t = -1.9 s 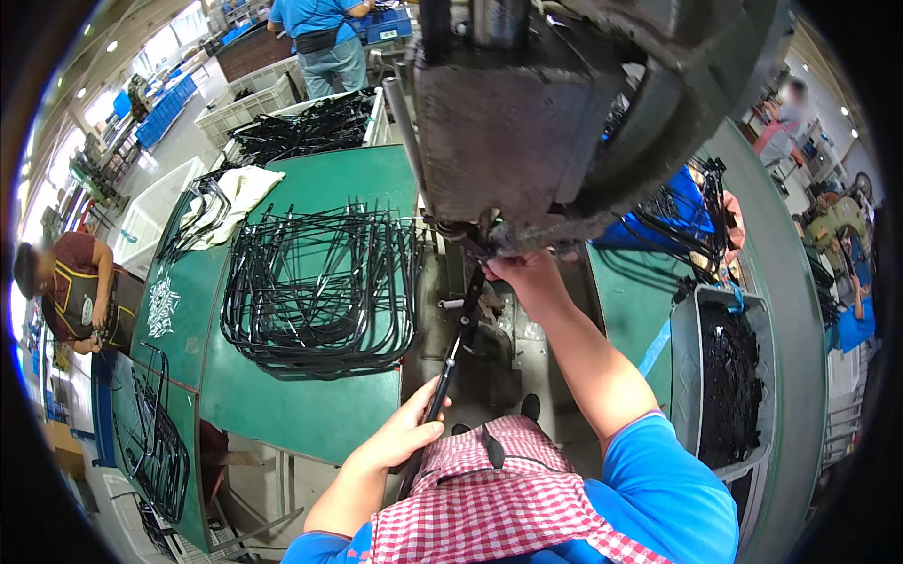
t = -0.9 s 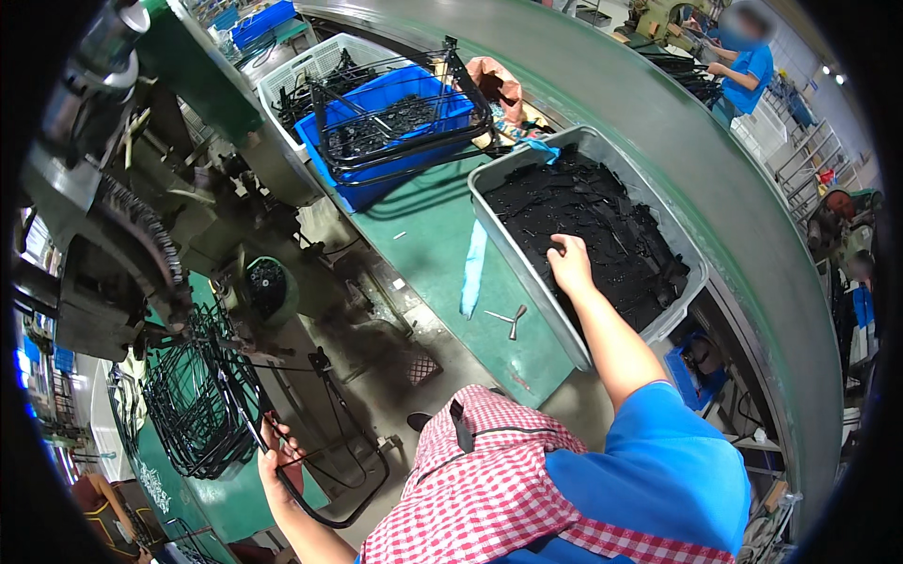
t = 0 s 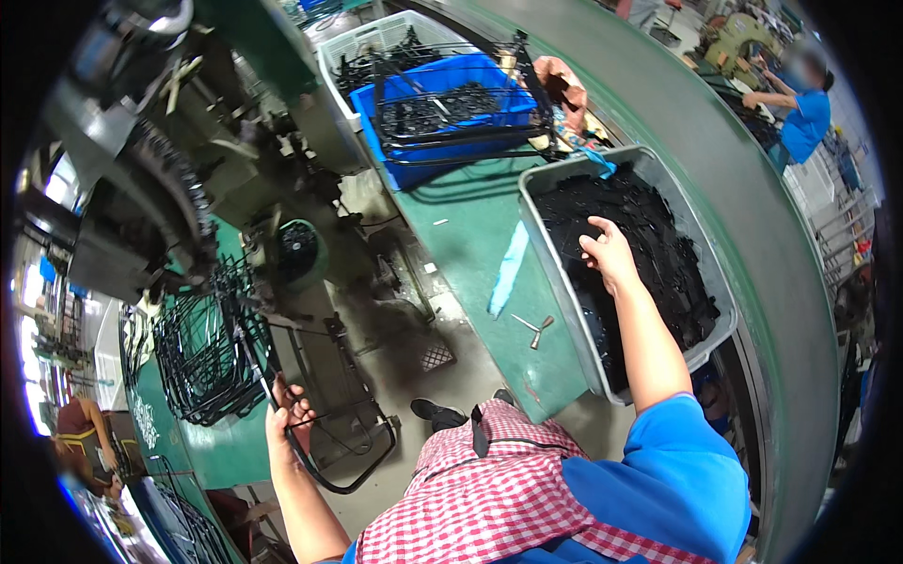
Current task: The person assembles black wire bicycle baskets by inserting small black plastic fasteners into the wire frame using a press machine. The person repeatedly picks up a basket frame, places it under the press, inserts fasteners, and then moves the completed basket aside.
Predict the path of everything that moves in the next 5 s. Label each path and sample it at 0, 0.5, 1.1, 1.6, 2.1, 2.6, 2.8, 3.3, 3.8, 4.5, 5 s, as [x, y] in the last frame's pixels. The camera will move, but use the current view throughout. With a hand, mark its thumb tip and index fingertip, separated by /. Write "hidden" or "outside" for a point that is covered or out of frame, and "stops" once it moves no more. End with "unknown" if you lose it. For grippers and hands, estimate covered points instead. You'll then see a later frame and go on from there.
black wire basket frame: [310, 395] [273, 384] [269, 376] [274, 377] [248, 380] [290, 352] [316, 297] [509, 113] [455, 92] hidden hidden
flat black plate: [593, 243] [268, 279] [266, 278] [265, 278] [233, 291] [296, 166] outside outside hidden hidden hidden
left hand: [280, 411]/[281, 373] [267, 418]/[287, 380] [276, 418]/[285, 386] [284, 418]/[283, 372] [251, 426]/[274, 397] [237, 457]/[267, 358] [305, 396]/[289, 241] [394, 166]/[398, 160] [392, 146]/[381, 132] [346, 319]/[361, 295] [189, 420]/[192, 418]
right hand: [582, 237]/[584, 230] [268, 259]/[268, 261] [262, 259]/[276, 270] [258, 265]/[273, 274] [271, 248]/[270, 249] [314, 447]/[304, 419] [300, 445]/[294, 419] [640, 239]/[603, 243] [560, 101]/[568, 99] [423, 260]/[418, 267] [252, 346]/[265, 331]

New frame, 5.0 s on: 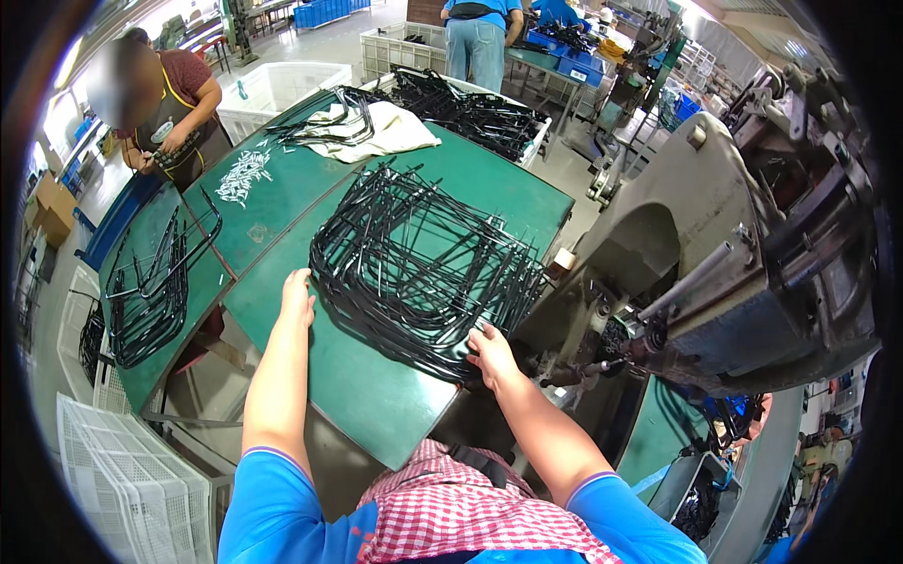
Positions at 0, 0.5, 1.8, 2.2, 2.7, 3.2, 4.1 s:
black wire basket frame: [420, 275] [396, 245] [545, 423] [535, 424] [522, 448] [533, 446] [513, 432]
left hand: [307, 270]/[306, 267] [248, 249]/[288, 248] [536, 494]/[533, 441] [525, 487]/[525, 441] [509, 472]/[505, 428] [522, 456]/[509, 429] [521, 445]/[514, 427]
right hand: [470, 330]/[479, 325] [476, 371]/[480, 362] [595, 351]/[604, 338] [597, 355]/[603, 344] [643, 391]/[670, 370] [659, 498]/[672, 499] [688, 467]/[693, 463]

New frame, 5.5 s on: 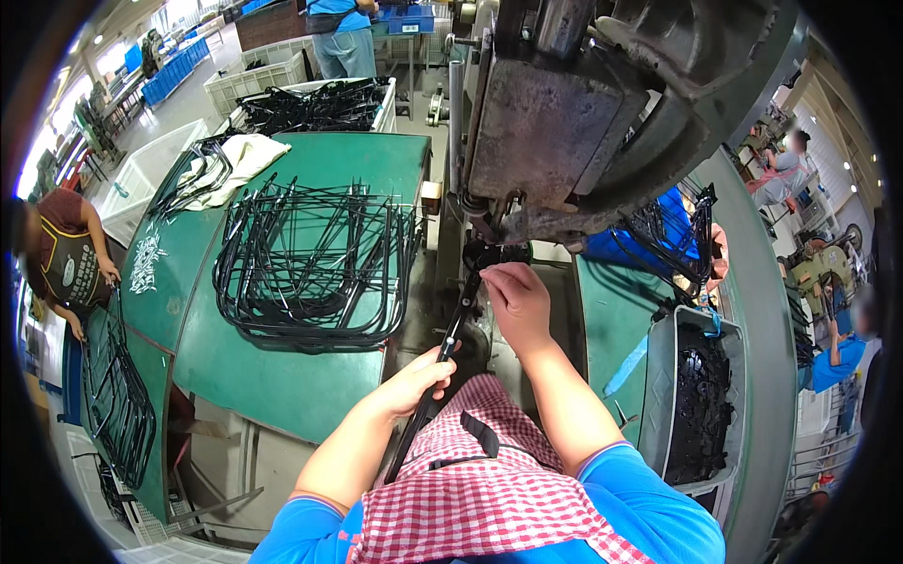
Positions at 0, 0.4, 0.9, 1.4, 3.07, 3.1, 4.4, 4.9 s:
black wire basket frame: [446, 352] [452, 351] [441, 355] [432, 421] [439, 353] [438, 353] [428, 371] [452, 387]
flat black plate: [497, 255] [495, 259] [495, 262] [307, 354] hidden hidden hidden hidden
left hand: [455, 366]/[458, 346] [463, 367]/[466, 340] [456, 371]/[459, 339] [353, 514]/[396, 491] [420, 426]/[438, 361] [421, 424]/[437, 358] [410, 418]/[415, 362] [425, 416]/[414, 354]
right hand: [490, 284]/[486, 273] [490, 294]/[487, 288] [520, 342]/[514, 336] [541, 374]/[511, 378] [451, 299]/[447, 308] [452, 298]/[447, 308] [463, 253]/[470, 245] [544, 281]/[564, 252]

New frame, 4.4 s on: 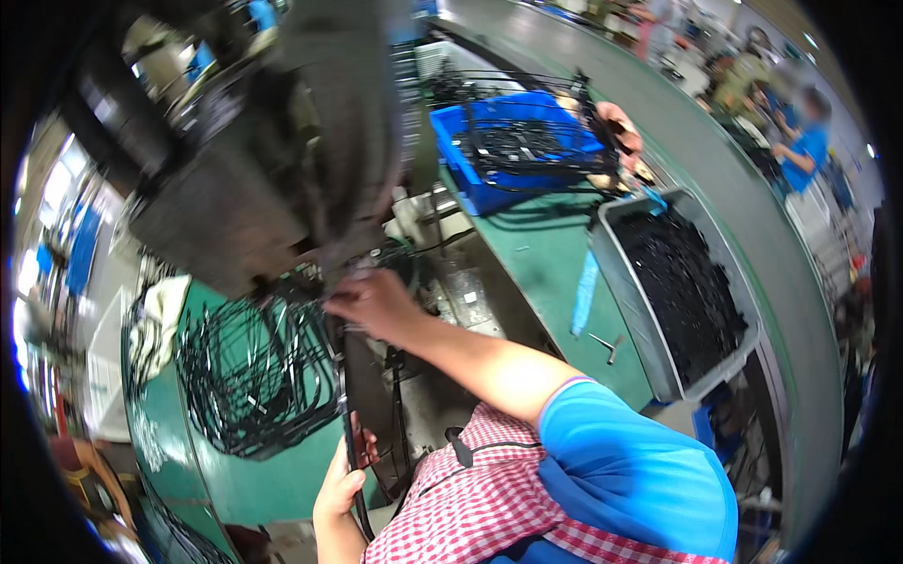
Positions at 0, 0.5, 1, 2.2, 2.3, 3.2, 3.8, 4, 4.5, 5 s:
black wire basket frame: [364, 423] [396, 424] [431, 414] [360, 407] [358, 403] [355, 432] [537, 274] [669, 189] [573, 110] [533, 142]
flat black plate: hidden hidden [637, 305] [356, 301] [362, 300] [360, 298] [599, 18] hidden [663, 36] [583, 73]
left hand: [361, 475]/[357, 416] [370, 469]/[353, 409] [401, 455]/[366, 402] [370, 468]/[368, 405] [367, 469]/[370, 410] [358, 493]/[367, 422] [548, 405]/[529, 240] [622, 280]/[572, 142] [477, 139]/[474, 132] [469, 140]/[470, 144]
right hand: [328, 307]/[333, 294] [424, 283]/[430, 242] [644, 314]/[658, 301] [348, 265]/[355, 253] [356, 270]/[364, 259] [408, 273]/[403, 290] [480, 493]/[446, 419] [659, 400]/[637, 390] [674, 168]/[670, 165] [605, 152]/[605, 152]

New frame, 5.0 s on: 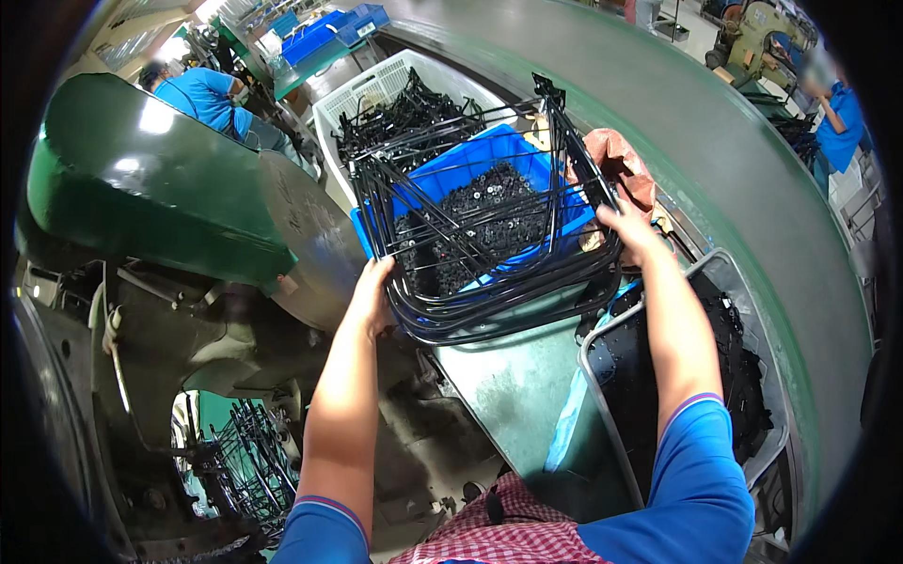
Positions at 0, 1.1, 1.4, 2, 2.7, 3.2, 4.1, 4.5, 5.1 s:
black wire basket frame: hidden hidden hidden hidden hidden hidden [256, 489] [207, 543] outside
stack of black wire basket frames: [491, 243] [616, 555] outside hidden [841, 363] hidden hidden hidden hidden
left hand: [392, 257]/[401, 251] outside/[473, 507] outside [834, 385]/[835, 359] [824, 385]/[832, 340] outside/[536, 546] [247, 535]/[253, 530] outside outside
right hand: [599, 211]/[602, 201] [708, 537]/[741, 503] outside/[740, 563] [816, 480]/[828, 465] [839, 419]/[849, 417] [578, 560]/[579, 544] [282, 480]/[290, 456] [272, 512]/[271, 507] [361, 438]/[360, 428]

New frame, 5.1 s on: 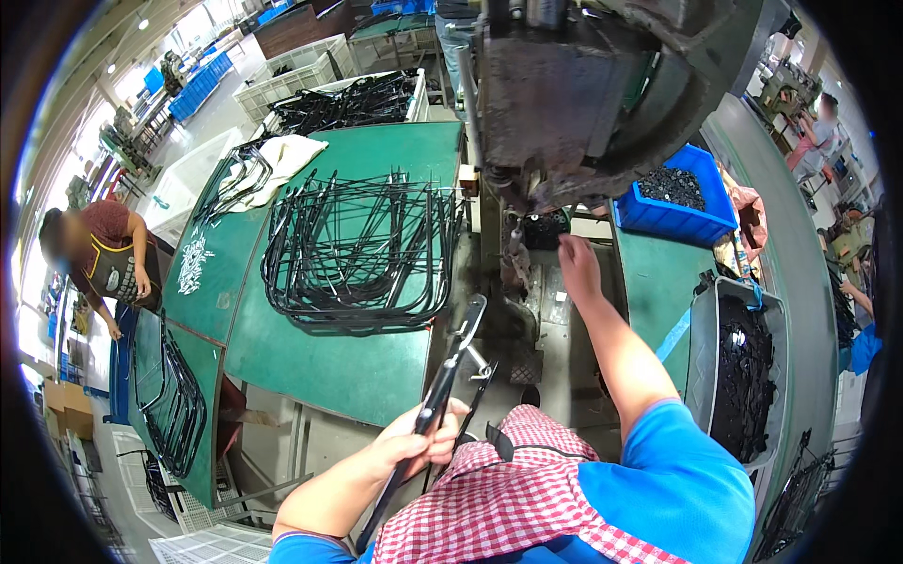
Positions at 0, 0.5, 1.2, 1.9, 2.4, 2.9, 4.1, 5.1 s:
black wire basket frame: [435, 409] [494, 333] [477, 321] [486, 355] [504, 373] [506, 375] [475, 331] [474, 330]
flat black plate: hidden hidden hidden hidden hidden [706, 339] [523, 239] [531, 234]
left hand: [427, 440]/[467, 410] [501, 356]/[512, 337] [476, 334]/[497, 327] [471, 351]/[473, 325] [485, 350]/[468, 324] [490, 350]/[475, 323] [483, 343]/[493, 321] [477, 344]/[491, 324]
right hand: [562, 248]/[563, 241] [537, 218]/[542, 208] [528, 239]/[530, 227] [693, 273]/[700, 262] [693, 326]/[706, 308] [706, 334]/[709, 333] [540, 244]/[532, 233] [558, 324]/[552, 318]

